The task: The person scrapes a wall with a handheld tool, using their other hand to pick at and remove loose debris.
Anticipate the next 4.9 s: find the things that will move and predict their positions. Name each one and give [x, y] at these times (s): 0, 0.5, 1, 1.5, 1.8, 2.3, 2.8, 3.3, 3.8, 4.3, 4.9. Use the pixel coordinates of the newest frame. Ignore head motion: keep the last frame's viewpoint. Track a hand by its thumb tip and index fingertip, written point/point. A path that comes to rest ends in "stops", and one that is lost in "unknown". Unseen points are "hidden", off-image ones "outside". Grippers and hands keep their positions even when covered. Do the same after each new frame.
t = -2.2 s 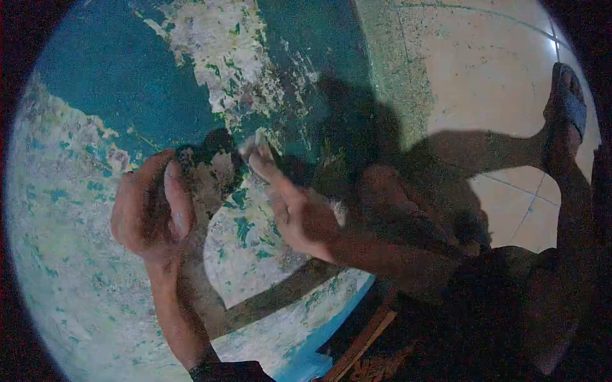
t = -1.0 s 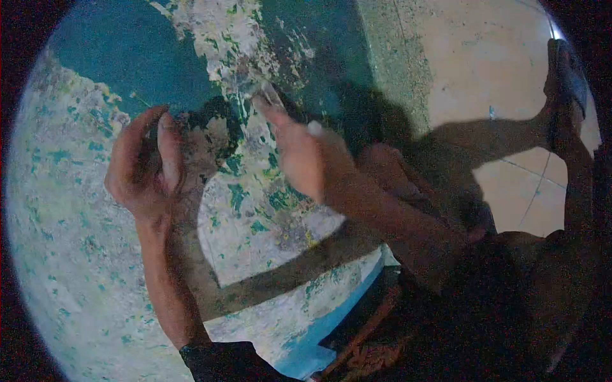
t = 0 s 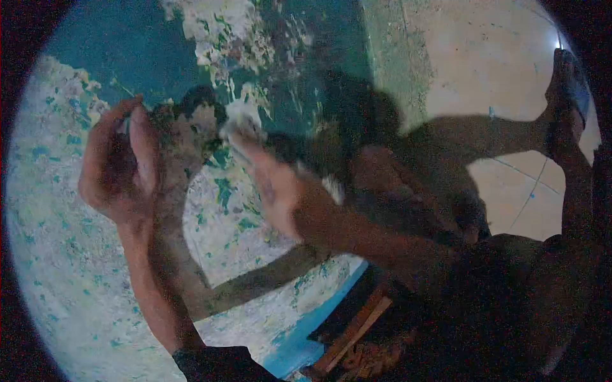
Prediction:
metal paint scraper: [248, 138] [241, 125] [244, 125] [256, 109] [252, 83] [253, 73] [253, 72] [249, 87] [249, 85] [253, 96] [240, 117]
left hand: [133, 107]/[130, 96] [137, 106]/[131, 93] [137, 108]/[134, 97] [137, 111]/[135, 101] [142, 112]/[137, 102] [148, 113]/[143, 103] [146, 109]/[141, 100] [159, 103]/[153, 95] [151, 105]/[143, 94] [147, 107]/[141, 99] [144, 104]/[138, 95]
right hand: [261, 176]/[239, 142] [256, 137]/[231, 101] [257, 137]/[240, 105] [283, 143]/[257, 98] [269, 129]/[251, 90] [268, 124]/[249, 87] [264, 117]/[248, 82] [264, 125]/[244, 79] [272, 143]/[248, 97] [270, 146]/[249, 97] [257, 162]/[237, 115]

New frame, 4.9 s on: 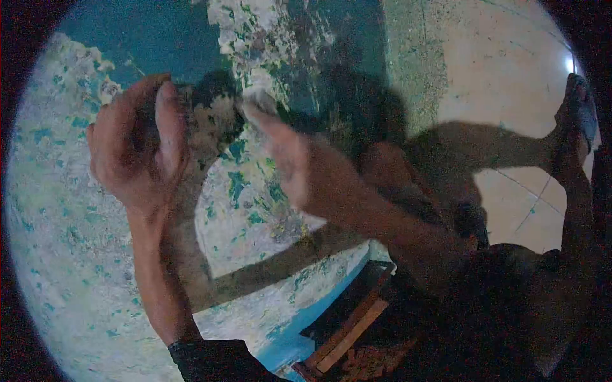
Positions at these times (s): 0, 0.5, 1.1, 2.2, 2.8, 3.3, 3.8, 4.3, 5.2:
metal paint scraper: [261, 111] [254, 121] [251, 122] [271, 139] [270, 136] [272, 131] [255, 163] [262, 159] [262, 118]
left hand: [164, 89]/[158, 78] [169, 89]/[163, 76] [162, 93]/[156, 84] [112, 87]/[108, 80] [117, 85]/[112, 76] [127, 90]/[121, 79] [129, 88]/[123, 78] [131, 89]/[128, 81] [133, 80]/[127, 70]
right hand: [275, 159]/[258, 109] [267, 168]/[243, 118] [256, 142]/[237, 85] [281, 172]/[261, 135] [282, 166]/[260, 129] [286, 176]/[265, 145] [263, 185]/[253, 141] [265, 175]/[257, 134] [275, 149]/[260, 116]

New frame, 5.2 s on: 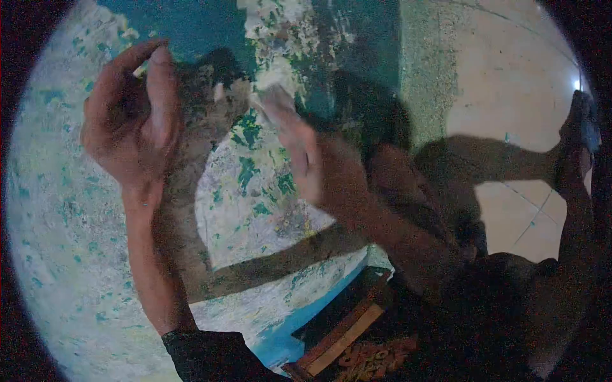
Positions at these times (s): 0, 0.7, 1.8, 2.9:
metal paint scraper: [279, 106] [285, 93] [283, 114] [281, 148]
left hand: [160, 47]/[155, 37] [163, 58]/[158, 49] stops
right hand: [290, 138]/[277, 104] [295, 142]/[278, 97] [301, 164]/[278, 124] [290, 172]/[262, 138]

